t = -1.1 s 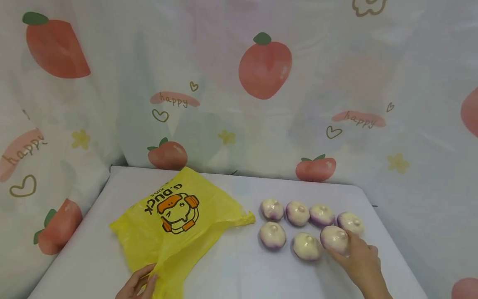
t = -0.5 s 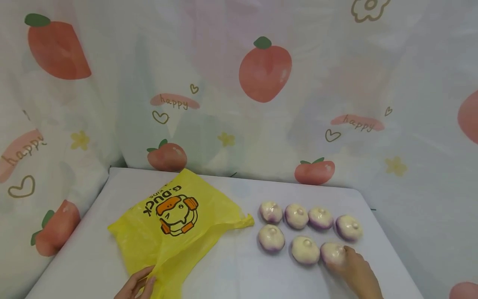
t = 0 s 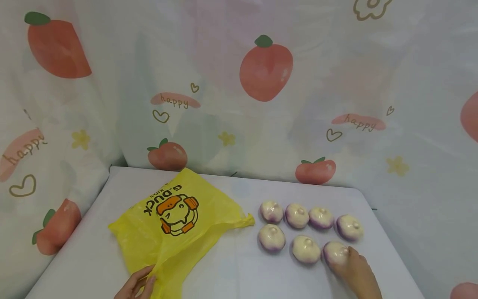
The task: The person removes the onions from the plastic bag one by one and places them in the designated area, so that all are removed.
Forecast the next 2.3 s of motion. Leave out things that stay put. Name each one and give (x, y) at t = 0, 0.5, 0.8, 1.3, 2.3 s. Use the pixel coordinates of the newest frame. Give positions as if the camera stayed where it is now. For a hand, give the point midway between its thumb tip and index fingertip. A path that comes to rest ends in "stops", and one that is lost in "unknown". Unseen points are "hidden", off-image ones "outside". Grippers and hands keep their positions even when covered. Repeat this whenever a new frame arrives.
right hand: (346, 254) (348, 255) (344, 246) (289, 239) (218, 248)

